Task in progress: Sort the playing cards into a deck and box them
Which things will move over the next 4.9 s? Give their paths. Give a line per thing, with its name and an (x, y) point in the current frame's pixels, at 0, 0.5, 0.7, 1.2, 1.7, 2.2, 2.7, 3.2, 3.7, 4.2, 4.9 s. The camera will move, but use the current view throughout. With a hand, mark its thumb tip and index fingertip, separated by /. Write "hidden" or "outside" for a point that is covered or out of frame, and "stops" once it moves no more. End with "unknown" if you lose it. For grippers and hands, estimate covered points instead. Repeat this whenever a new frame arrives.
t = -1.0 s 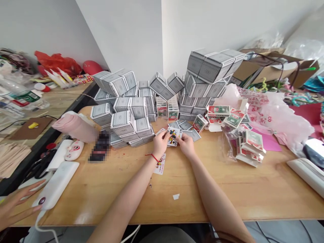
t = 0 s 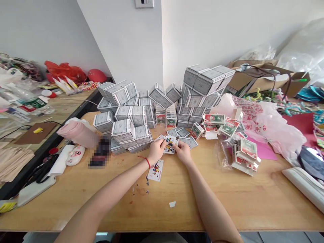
left hand: (167, 142)/(165, 148) (165, 141)/(166, 147) (166, 141)/(166, 147) (167, 142)/(167, 143) (165, 141)/(165, 148) (167, 143)/(168, 138) (165, 141)/(169, 140) (167, 142)/(168, 138) (164, 140)/(167, 138) (166, 140)/(168, 139) (170, 142)/(170, 145)
right hand: (172, 144)/(172, 146) (172, 144)/(173, 147) (172, 143)/(174, 148) (173, 143)/(172, 144) (171, 144)/(171, 144) (174, 142)/(175, 140) (172, 144)/(173, 142) (175, 142)/(175, 141) (174, 144)/(173, 143) (172, 145)/(171, 145) (172, 145)/(173, 147)

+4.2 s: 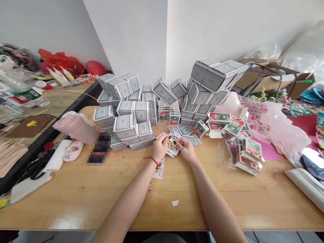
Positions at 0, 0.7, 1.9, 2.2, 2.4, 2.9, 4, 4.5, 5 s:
playing cards with a face card on top: (173, 144) (174, 145) (175, 138) (174, 139) (175, 139) (175, 140) (177, 137) stops
left hand: (169, 138)/(171, 137) (174, 140)/(173, 143) (171, 139)/(172, 140) (170, 140)/(170, 143) (172, 141)/(168, 145) (169, 139)/(169, 142) (170, 140)/(173, 137) stops
right hand: (175, 143)/(174, 143) (175, 143)/(176, 145) (181, 140)/(180, 139) (179, 141)/(179, 142) (181, 140)/(180, 137) (179, 142)/(181, 143) (181, 144)/(181, 145) (177, 147)/(174, 145) (178, 147)/(173, 147)

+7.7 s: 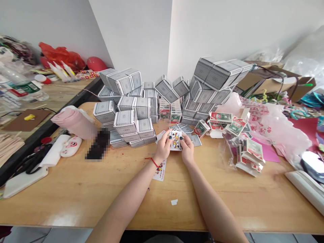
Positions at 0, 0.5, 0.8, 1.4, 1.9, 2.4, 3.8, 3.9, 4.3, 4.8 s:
left hand: (171, 138)/(172, 131) (171, 138)/(172, 131) (171, 138)/(173, 133) (170, 138)/(172, 134) (171, 138)/(172, 134) (171, 138)/(172, 136) (172, 140)/(173, 137) stops
right hand: (180, 139)/(179, 134) (180, 139)/(181, 131) (180, 140)/(181, 133) (179, 140)/(178, 132) (180, 140)/(178, 133) (179, 140)/(178, 136) (178, 143)/(176, 144) stops

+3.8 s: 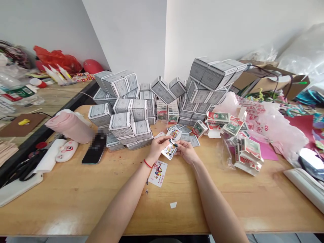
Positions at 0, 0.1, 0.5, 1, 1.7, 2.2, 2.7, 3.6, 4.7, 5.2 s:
left hand: (170, 142)/(171, 138) (170, 141)/(172, 138) (173, 142)/(173, 140) (172, 139)/(172, 140) (170, 138)/(170, 140) (170, 140)/(168, 136) (166, 136)/(167, 136) (167, 139)/(169, 138) (168, 140)/(167, 141) (170, 139)/(170, 134)
right hand: (175, 145)/(174, 146) (175, 143)/(174, 145) (173, 143)/(174, 145) (175, 145)/(172, 145) (174, 144)/(171, 144) (180, 139)/(180, 139) (176, 142)/(176, 138) (176, 141)/(177, 139) (175, 144)/(174, 142) (175, 141)/(175, 143)

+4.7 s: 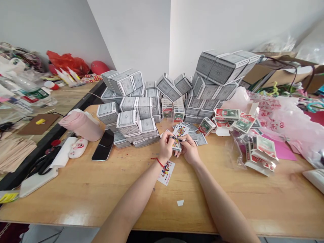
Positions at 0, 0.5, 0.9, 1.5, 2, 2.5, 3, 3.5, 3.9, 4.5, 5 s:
left hand: (174, 138)/(173, 139) (176, 136)/(176, 132) (177, 137)/(180, 133) (181, 139)/(180, 138) (180, 137)/(180, 137) (175, 134)/(176, 128) (175, 135)/(173, 143) (176, 135)/(173, 147) (174, 135)/(174, 135) (177, 137)/(176, 129) (171, 134)/(171, 134)
right hand: (181, 142)/(181, 139) (181, 138)/(181, 141) (180, 140)/(179, 140) (178, 142)/(174, 141) (179, 142)/(174, 140) (182, 138)/(179, 136) (183, 138)/(182, 145) (181, 138)/(184, 148) (179, 139)/(182, 139) (183, 138)/(183, 134) (184, 138)/(182, 134)

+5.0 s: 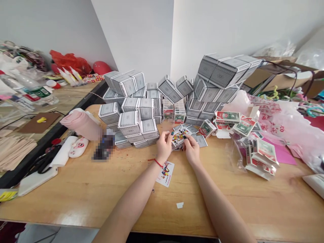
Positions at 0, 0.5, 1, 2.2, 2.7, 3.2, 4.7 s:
left hand: (172, 135)/(172, 135) (178, 138)/(176, 139) (179, 141)/(183, 142) (182, 144)/(180, 145) (183, 145)/(181, 145) (181, 147)/(180, 146) (182, 148)/(184, 143)
right hand: (185, 139)/(182, 136) (190, 138)/(189, 133) (187, 140)/(186, 135) (188, 140)/(186, 135) unknown

